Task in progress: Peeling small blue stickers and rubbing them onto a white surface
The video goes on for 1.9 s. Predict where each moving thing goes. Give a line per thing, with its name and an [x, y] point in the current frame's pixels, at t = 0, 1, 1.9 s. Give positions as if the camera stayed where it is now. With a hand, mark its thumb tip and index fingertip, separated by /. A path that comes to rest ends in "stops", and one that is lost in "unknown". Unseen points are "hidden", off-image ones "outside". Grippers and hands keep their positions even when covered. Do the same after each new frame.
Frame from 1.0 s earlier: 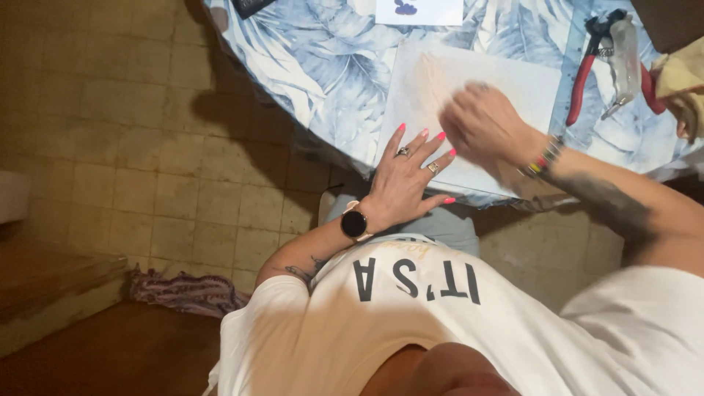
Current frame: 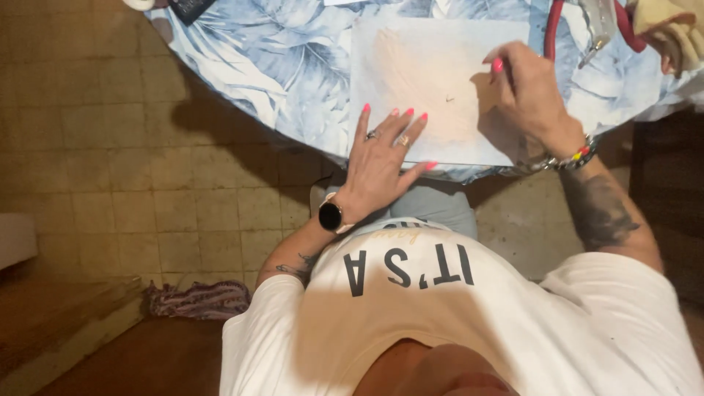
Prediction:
small peach-colored chalk piece: [449, 99] [437, 99] [435, 81]
left hand: [433, 162]/[424, 115] [431, 141]/[423, 97] [439, 114]/[433, 67]
right hand: [496, 61]/[490, 62] [438, 100]/[439, 90] [437, 88]/[443, 75]

